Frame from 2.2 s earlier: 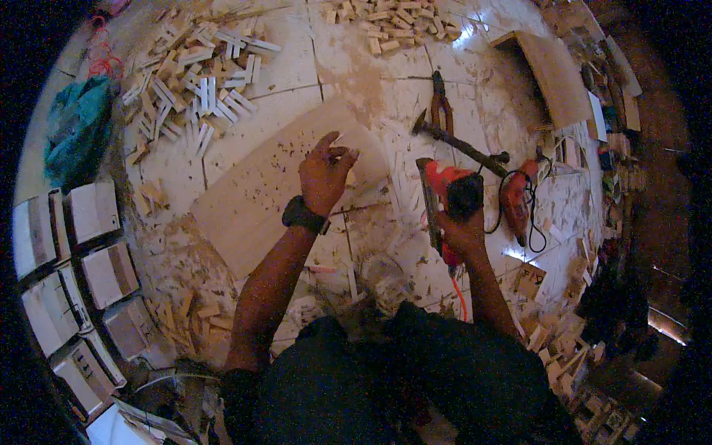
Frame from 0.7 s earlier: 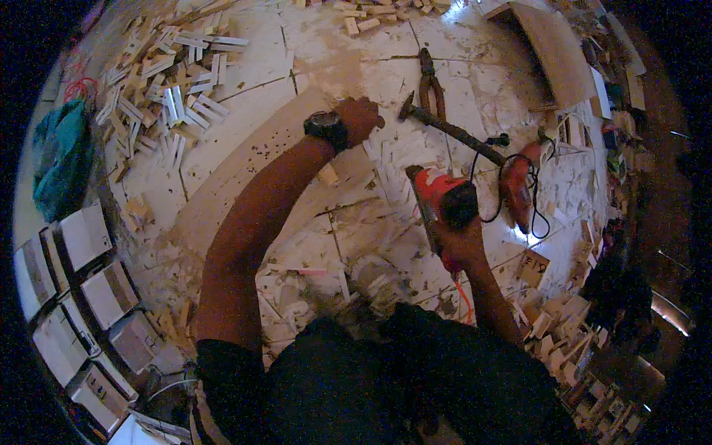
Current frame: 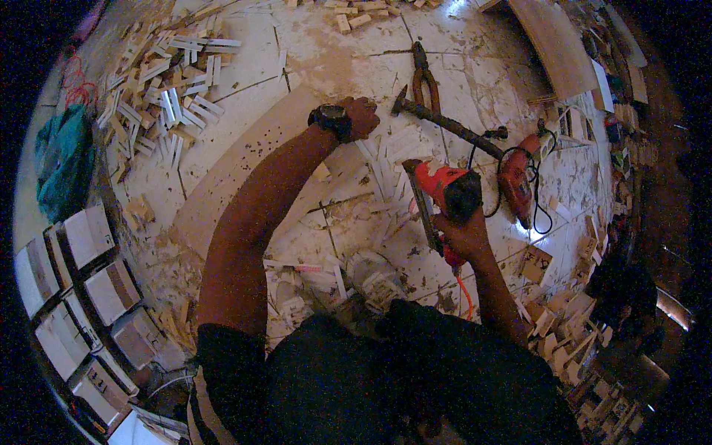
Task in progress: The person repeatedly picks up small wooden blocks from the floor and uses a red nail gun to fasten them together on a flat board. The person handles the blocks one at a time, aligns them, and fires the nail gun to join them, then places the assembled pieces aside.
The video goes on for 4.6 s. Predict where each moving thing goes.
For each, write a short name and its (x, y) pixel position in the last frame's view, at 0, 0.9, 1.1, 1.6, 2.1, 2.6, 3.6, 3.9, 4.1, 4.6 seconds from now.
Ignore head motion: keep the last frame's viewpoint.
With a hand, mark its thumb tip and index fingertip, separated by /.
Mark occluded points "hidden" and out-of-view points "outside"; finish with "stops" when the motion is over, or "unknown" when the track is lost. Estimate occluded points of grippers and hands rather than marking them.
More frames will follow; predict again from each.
red nail gun: (447, 198) (449, 198) (448, 200) (421, 195) (369, 188) (345, 182) (423, 184) (435, 187) (429, 188) (429, 190)
thin white strip: hidden hidden (364, 91) (312, 172) (315, 169) (313, 169) hidden hidden hidden hidden
left hand: (359, 139)/(365, 128) (362, 120)/(363, 115) (347, 100)/(348, 96) (307, 179)/(308, 180) (310, 177)/(311, 175) (311, 174)/(312, 171) (193, 126)/(192, 113) (219, 266)/(207, 259) (200, 308)/(190, 307) (227, 254)/(222, 254)
right hand: (436, 220)/(445, 191) (434, 209)/(439, 199) (434, 206)/(438, 194) (408, 222)/(413, 198) (361, 214)/(367, 194) (339, 208)/(344, 194) (407, 184)/(409, 178) (421, 196)/(425, 190) (421, 212)/(426, 200) (416, 199)/(412, 185)

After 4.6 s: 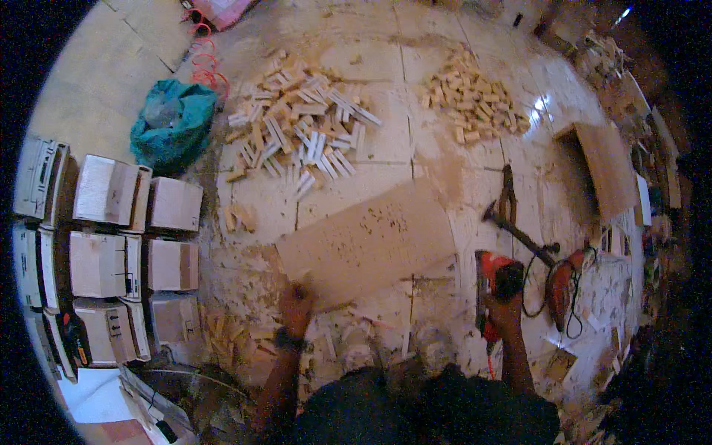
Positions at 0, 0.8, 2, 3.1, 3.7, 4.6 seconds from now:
red nail gun: (500, 281) (507, 288) (511, 290) (431, 267) (487, 270) (529, 292)
small wooden block: (305, 279) (404, 245) (401, 247) (401, 247) (407, 247) (408, 247)
left hand: (312, 290)/(305, 288) (407, 255)/(392, 248) (429, 289)/(431, 280) (391, 254)/(388, 254) (391, 250)/(386, 243) (471, 286)/(474, 280)
right hand: (489, 287)/(487, 276) (492, 305)/(500, 290) (501, 292)/(501, 285) (425, 289)/(423, 272) (473, 281)/(479, 268) (513, 305)/(521, 294)

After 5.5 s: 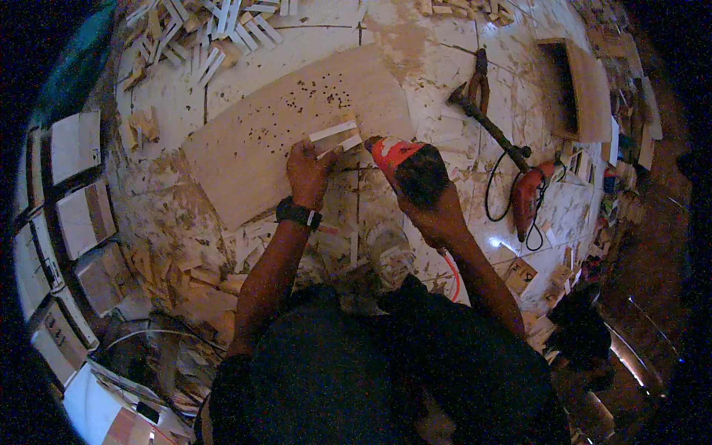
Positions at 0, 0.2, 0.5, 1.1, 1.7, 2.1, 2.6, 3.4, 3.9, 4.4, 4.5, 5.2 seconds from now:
red nail gun: (411, 170) (404, 167) (392, 160) (426, 169) (467, 179) (463, 176) (460, 182) (472, 190) stops
small wooden block: hidden hidden hidden hidden hidden hidden hidden (340, 113) (328, 130) stops
left hand: (336, 155)/(316, 149) (339, 150)/(314, 143) (337, 146)/(310, 139) (333, 145)/(313, 136) (210, 119)/(201, 111) (182, 266)/(170, 265) (197, 270)/(179, 260) (358, 127)/(338, 101) (341, 150)/(312, 128) (396, 183)/(390, 172) (393, 184)/(388, 171) (339, 146)/(325, 138)
right hand: (401, 196)/(405, 179) (394, 196)/(395, 176) (385, 193)/(386, 173) (411, 200)/(416, 177) (455, 177)/(453, 167) (449, 179)/(450, 167) (451, 191)/(452, 188) (460, 203)/(471, 178) (459, 201)/(466, 188) (457, 210)/(466, 191) stops

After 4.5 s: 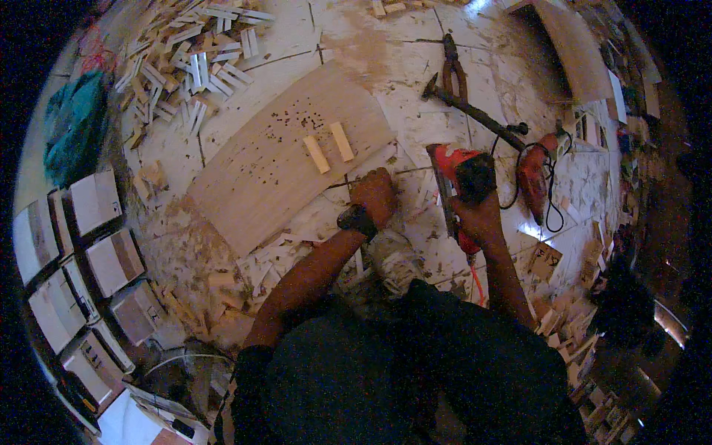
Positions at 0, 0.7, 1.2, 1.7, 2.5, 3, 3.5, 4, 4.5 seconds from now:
red nail gun: (463, 181) (459, 179) (455, 178) (448, 178) (388, 151) (390, 151) (390, 152) (452, 151) (466, 173)
small wooden block: (317, 155) (317, 155) (358, 142) (355, 138) (355, 138) (355, 138) (355, 138) (355, 146) (323, 129)
thin white strip: hidden (307, 161) (341, 148) (342, 148) (341, 145) (341, 146) (344, 146) (342, 143) (305, 139)
left hand: (391, 191)/(383, 180) (324, 166)/(311, 160) (363, 149)/(355, 158) (338, 159)/(340, 149) (345, 161)/(343, 143) (352, 162)/(345, 144) (349, 165)/(347, 144) (339, 158)/(338, 139) (336, 176)/(328, 162)
right hand: (451, 204)/(459, 182) (447, 204)/(453, 183) (443, 202)/(448, 181) (434, 205)/(441, 185) (383, 178)/(384, 161) (386, 178)/(389, 164) (385, 178)/(385, 161) (439, 170)/(440, 149) (453, 190)/(460, 163)

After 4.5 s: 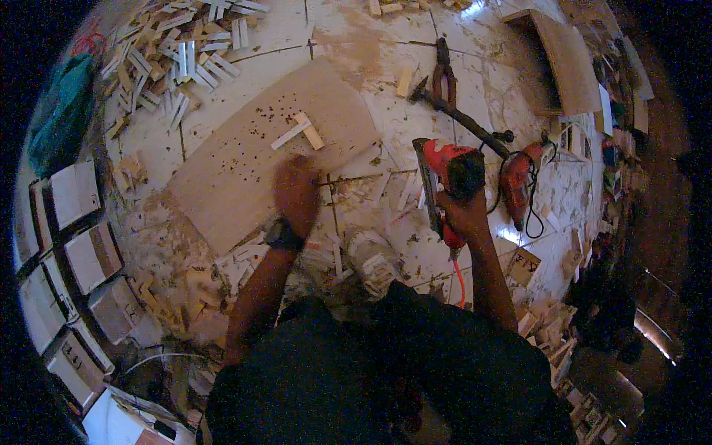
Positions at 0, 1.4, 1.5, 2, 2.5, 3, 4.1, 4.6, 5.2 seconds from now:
red nail gun: (451, 178) (360, 159) (360, 159) (351, 154) (346, 146) (442, 173) (470, 183) (470, 181) (396, 155)
left hand: (318, 175)/(311, 161) (304, 148)/(304, 153) (304, 149)/(304, 154) (303, 148)/(303, 149) (302, 147)/(300, 152) (253, 97)/(259, 102) (378, 131)/(365, 118) (383, 134)/(382, 128) (310, 127)/(308, 132)
right hand: (437, 194)/(445, 168) (352, 183)/(357, 171) (351, 184)/(357, 172) (343, 181)/(351, 167) (342, 176)/(342, 154) (427, 187)/(431, 180) (458, 195)/(465, 174) (455, 185)/(460, 167) (384, 180)/(388, 159)

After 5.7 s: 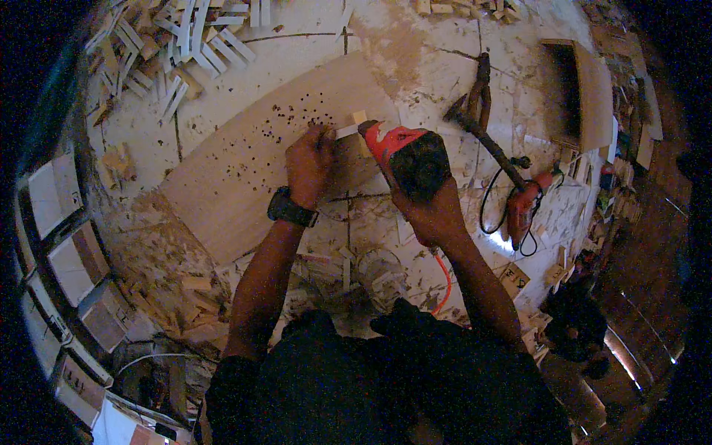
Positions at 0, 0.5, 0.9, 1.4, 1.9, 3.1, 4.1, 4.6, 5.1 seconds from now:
red nail gun: (408, 161) (413, 163) (481, 199) (486, 208) (462, 200) (402, 170) (467, 196) (479, 206) (471, 208)
thin white strip: hidden hidden hidden (398, 135) (348, 155) (346, 140) hidden hidden hidden
left hand: (331, 132)/(327, 133) (332, 132)/(326, 133) (368, 135)/(367, 119) (400, 120)/(402, 111) (353, 163)/(348, 163) (348, 151)/(345, 156) (172, 257)/(158, 252) (182, 291)/(170, 291) (268, 196)/(254, 182)
right hand: (393, 195)/(397, 169) (395, 195)/(406, 168) (464, 200)/(471, 188) (474, 216)/(482, 196) (446, 220)/(458, 195) (392, 203)/(395, 180) (447, 216)/(454, 198) (458, 222)/(468, 210) (452, 230)/(460, 215)

